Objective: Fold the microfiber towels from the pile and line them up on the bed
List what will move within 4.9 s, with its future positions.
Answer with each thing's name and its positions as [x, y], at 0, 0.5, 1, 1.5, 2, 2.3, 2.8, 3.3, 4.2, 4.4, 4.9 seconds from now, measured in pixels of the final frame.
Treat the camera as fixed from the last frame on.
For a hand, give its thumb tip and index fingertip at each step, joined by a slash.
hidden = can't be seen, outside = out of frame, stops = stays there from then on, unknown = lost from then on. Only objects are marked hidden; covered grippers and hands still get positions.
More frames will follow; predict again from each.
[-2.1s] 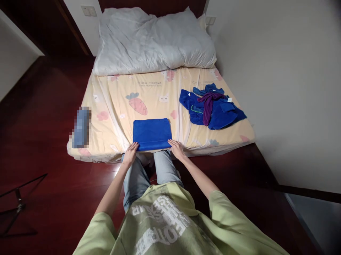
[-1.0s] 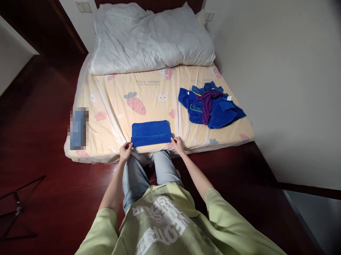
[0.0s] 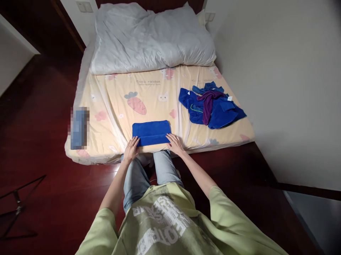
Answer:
left hand: [138, 148]/[140, 138] [134, 150]/[140, 142] [134, 143]/[134, 138] [134, 141]/[133, 139] [139, 145]/[139, 137] [137, 145]/[140, 136] [135, 144]/[136, 137] [134, 134]/[132, 132] [135, 133]/[136, 131] [138, 138]/[140, 133] [137, 138]/[139, 135]
right hand: [169, 143]/[165, 136] [173, 145]/[166, 140] [171, 138]/[171, 139] [171, 136]/[171, 139] [168, 141]/[166, 135] [170, 141]/[165, 134] [171, 139]/[169, 135] [169, 132]/[170, 133] [168, 131]/[169, 130] [168, 131]/[171, 131] [163, 123]/[167, 123]

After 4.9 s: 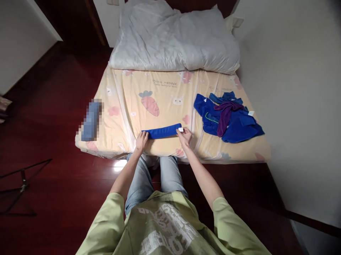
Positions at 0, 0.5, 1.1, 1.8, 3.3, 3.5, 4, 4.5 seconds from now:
blue microfiber towel: [163, 132] [122, 116] [117, 119] [120, 111] [120, 111] [120, 111] [120, 111] [123, 115]
left hand: [147, 139]/[149, 136] [125, 132]/[120, 131] [119, 134]/[114, 133] [135, 177]/[135, 181] [145, 169]/[144, 170] [146, 168]/[144, 170] [123, 134]/[120, 131] [121, 126]/[119, 119]
right hand: [176, 128]/[180, 128] [104, 109]/[108, 102] [94, 111]/[96, 106] [147, 154]/[147, 150] [214, 140]/[215, 135] [210, 136]/[211, 131] [142, 110]/[144, 109] [121, 104]/[127, 100]

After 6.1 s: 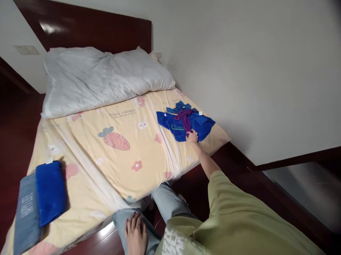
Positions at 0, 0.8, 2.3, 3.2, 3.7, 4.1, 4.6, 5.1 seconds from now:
purple microfiber towel: [186, 120] [178, 159] [168, 226] outside [88, 250] [73, 253] [137, 192] [156, 189]
left hand: [143, 223]/[146, 215] [162, 182]/[160, 178] [171, 252]/[176, 241] unknown
right hand: [187, 136]/[185, 133] [168, 188]/[164, 188] [194, 239]/[194, 222] [173, 245]/[176, 238] [185, 207]/[185, 205] [189, 188]/[187, 183] [215, 134]/[212, 130] [238, 125]/[228, 120]

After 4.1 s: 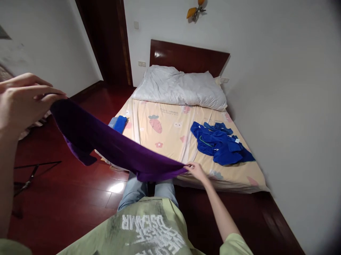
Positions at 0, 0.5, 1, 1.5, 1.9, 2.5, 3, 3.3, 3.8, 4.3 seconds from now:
purple microfiber towel: [118, 149] [156, 138] [165, 140] [162, 133] [166, 120] [159, 146] [158, 147] [157, 149] [157, 147] [159, 141]
right hand: [184, 166]/[185, 167] [224, 139]/[225, 139] [244, 137]/[242, 135] [223, 117]/[225, 117] [223, 127]/[223, 127] [198, 166]/[198, 167] [193, 140]/[193, 141] [189, 136]/[190, 135] [192, 133]/[193, 134] [188, 128]/[189, 128]

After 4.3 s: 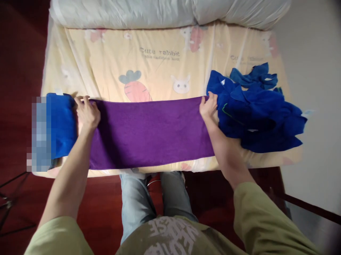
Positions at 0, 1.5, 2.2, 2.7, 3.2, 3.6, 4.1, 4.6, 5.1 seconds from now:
left hand: [99, 103]/[93, 98] [150, 134]/[147, 123] [114, 135]/[105, 125] [135, 153]/[130, 140] [110, 157]/[98, 147] [102, 176]/[89, 166] [121, 140]/[125, 136] [149, 106]/[147, 101] [153, 102]/[150, 102]
right hand: [202, 96]/[203, 93] [160, 129]/[161, 119] [193, 117]/[199, 109] [168, 144]/[171, 133] [211, 145]/[217, 137] [203, 161]/[207, 149] [176, 179]/[173, 170] [161, 168]/[157, 167] [160, 165]/[158, 165]

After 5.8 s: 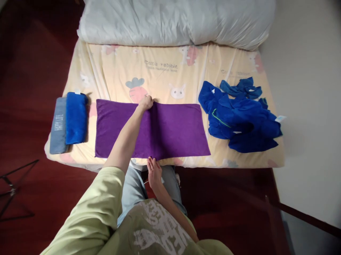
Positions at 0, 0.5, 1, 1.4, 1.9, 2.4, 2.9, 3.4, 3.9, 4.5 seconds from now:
purple microfiber towel: [152, 130] [151, 129] [155, 143] [179, 179] hidden outside outside [149, 167] [156, 111] [153, 134]
left hand: [153, 99]/[151, 100] [152, 99]/[149, 100] [142, 82]/[138, 92] [48, 45]/[69, 74] unknown

